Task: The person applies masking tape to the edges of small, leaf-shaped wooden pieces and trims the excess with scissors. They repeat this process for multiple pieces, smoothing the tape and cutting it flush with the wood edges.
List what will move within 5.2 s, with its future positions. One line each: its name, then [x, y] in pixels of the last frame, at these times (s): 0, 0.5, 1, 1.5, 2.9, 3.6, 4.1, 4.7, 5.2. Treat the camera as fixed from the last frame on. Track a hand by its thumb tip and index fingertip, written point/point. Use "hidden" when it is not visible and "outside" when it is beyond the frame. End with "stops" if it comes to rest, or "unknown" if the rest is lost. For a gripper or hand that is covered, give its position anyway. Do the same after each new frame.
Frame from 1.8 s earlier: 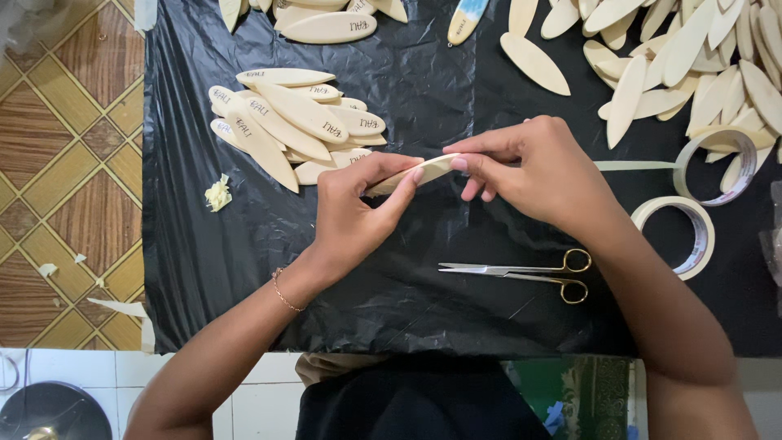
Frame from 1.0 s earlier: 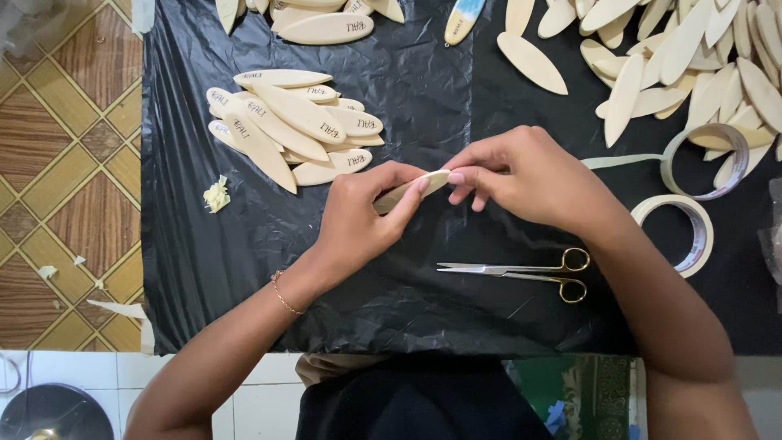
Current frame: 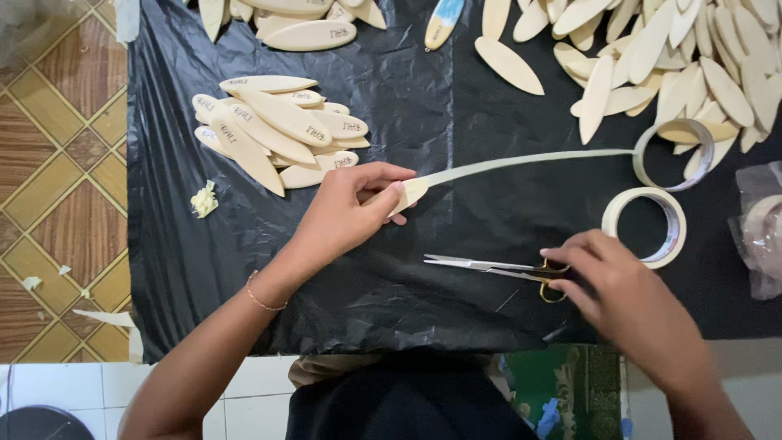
leaf-shaped wooden piece: [406, 196] [399, 204] [395, 209] [386, 217] [376, 187] [398, 187] [425, 186] [431, 193] [431, 194]
steel scissors with gold handles: [503, 269] [508, 276] [505, 277] [466, 269] [439, 255] [442, 263] stops
left hand: [398, 189]/[418, 180] [408, 189]/[413, 199] [408, 192]/[414, 203] [403, 191]/[413, 196] [389, 161]/[404, 156] [391, 163]/[399, 150] [423, 191]/[431, 161] [426, 203]/[442, 172] [423, 199]/[442, 177]
right hand: [553, 290]/[545, 257] [556, 302]/[553, 299] [523, 332]/[524, 337] [484, 324]/[486, 330] [474, 310]/[485, 289] [452, 216]/[435, 202] [442, 198]/[447, 195] [438, 195]/[443, 194] [436, 202]/[442, 198]

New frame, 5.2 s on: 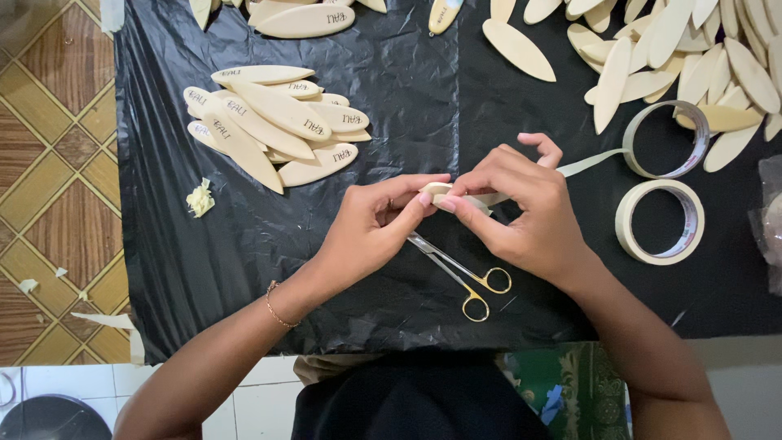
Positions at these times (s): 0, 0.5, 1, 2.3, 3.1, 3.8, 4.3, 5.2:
left hand: [428, 198]/[448, 173] [434, 201]/[454, 176] [430, 199]/[446, 190] [433, 201]/[447, 189] [432, 197]/[442, 181] [426, 194]/[431, 179] [428, 194]/[434, 180] [437, 197]/[442, 184]
right hand: [442, 201]/[448, 197] [443, 196]/[450, 197] [439, 201]/[450, 205] [444, 202]/[453, 208] [451, 192]/[454, 187] [459, 191]/[454, 177] [467, 183]/[454, 169] [460, 193]/[451, 165]

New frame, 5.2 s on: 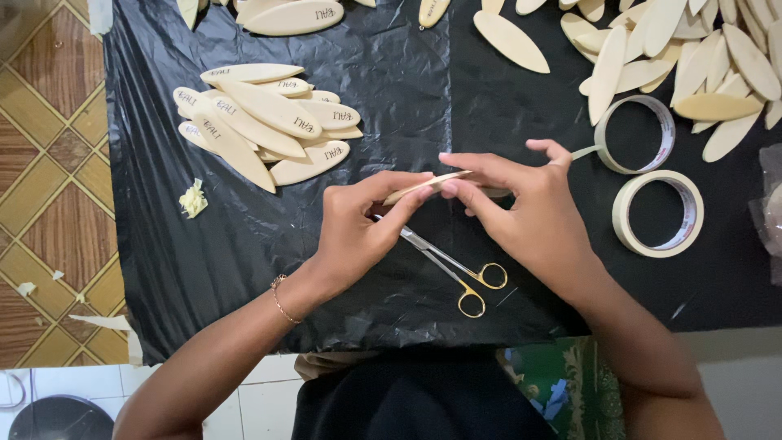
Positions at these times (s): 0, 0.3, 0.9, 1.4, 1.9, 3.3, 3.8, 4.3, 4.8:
leaf-shaped wooden piece: [426, 186] [420, 174] [426, 175] [423, 176] [420, 181] [405, 176] [396, 173] [395, 168] [392, 163]
steel scissors with gold handles: [445, 258] [445, 258] [445, 258] [445, 258] [445, 258] [445, 258] [445, 258] [472, 275] [488, 250]
left hand: [426, 192]/[431, 179] [413, 179]/[415, 166] [415, 181]/[420, 168] [416, 182]/[420, 169] [416, 181]/[423, 173] [398, 172]/[403, 171] [387, 166]/[393, 163] [385, 161]/[389, 161] [383, 157]/[383, 148]
right hand: [449, 189]/[439, 160] [467, 173]/[458, 151] [465, 162]/[463, 154] [465, 162]/[463, 159] [461, 171]/[462, 157] [428, 235]/[407, 176] [479, 239]/[481, 174] [512, 322]/[511, 312] [497, 323]/[478, 307]

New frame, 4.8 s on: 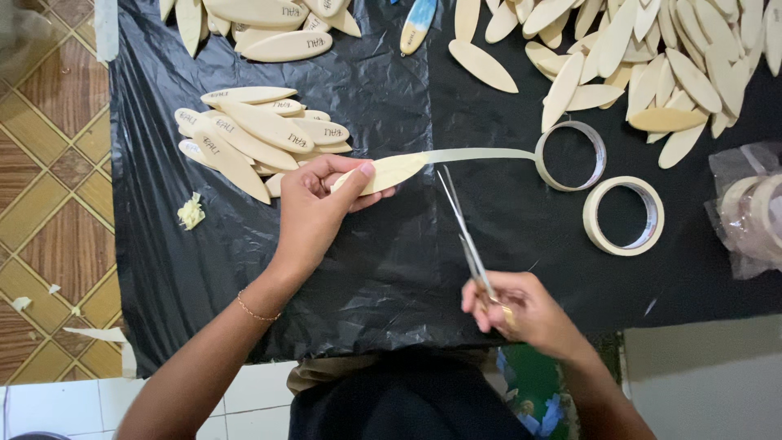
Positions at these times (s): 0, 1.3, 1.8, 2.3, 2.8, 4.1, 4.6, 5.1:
leaf-shaped wooden piece: [380, 174] [376, 156] [407, 181] [372, 151] [379, 159] stops
steel scissors with gold handles: [472, 253] [470, 210] [557, 142] [434, 210] stops
thin, nearly used-up masking tape roll: [571, 156] [571, 156] [571, 156] [571, 156] [571, 156] [566, 165] [553, 173] [543, 176]
left hand: [372, 168]/[371, 161] [361, 163]/[352, 140] [394, 187]/[384, 159] [365, 160]/[347, 137] [369, 166]/[354, 145] stops
right hand: [481, 317]/[465, 307] [460, 281]/[480, 269] [459, 192]/[480, 181] [462, 262]/[464, 241] [531, 229]/[540, 211] [494, 229]/[518, 231] [453, 214]/[446, 196] [456, 204]/[437, 185]

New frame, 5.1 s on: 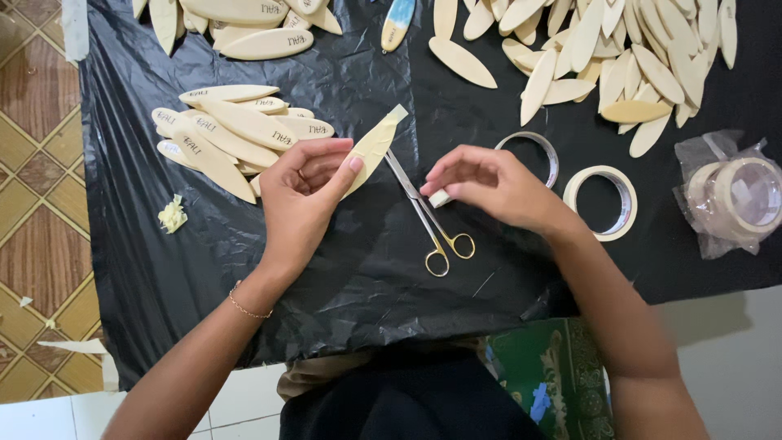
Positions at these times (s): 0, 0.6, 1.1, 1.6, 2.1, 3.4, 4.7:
thin, nearly used-up masking tape roll: [527, 164] [524, 164] [527, 169] [606, 177] [614, 101] [634, 111] [605, 118]
right hand: [444, 195]/[424, 177] [461, 232]/[450, 208] [549, 182]/[547, 175] outside outside outside/[753, 14] outside/[767, 43]

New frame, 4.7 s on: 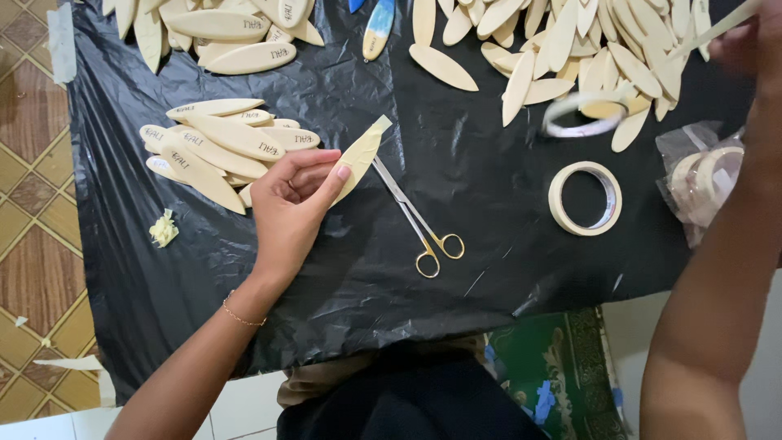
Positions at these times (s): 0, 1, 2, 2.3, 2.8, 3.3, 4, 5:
leaf-shaped wooden piece: [357, 161] [358, 160] [359, 160] [358, 161] [357, 164] [347, 166] [319, 173] [390, 197]
steel scissors with gold handles: [408, 209] [408, 209] [408, 209] [408, 209] [408, 209] [422, 226] [434, 237] [425, 134]
thin, nearly used-up masking tape roll: [585, 115] [562, 118] [536, 150] [516, 161] stops
left hand: [344, 170]/[338, 158] [343, 168]/[337, 156] [345, 169]/[339, 157] [346, 169]/[335, 150] [346, 170]/[333, 150] [347, 170]/[345, 154] [320, 162]/[333, 152] [392, 213]/[393, 169]
right hand: [770, 3]/[733, 36] [737, 32]/[730, 23] [537, 118]/[533, 108] [447, 169]/[436, 145] [437, 160]/[452, 134] [449, 277]/[452, 252] [478, 295]/[460, 267] [408, 200]/[408, 198]

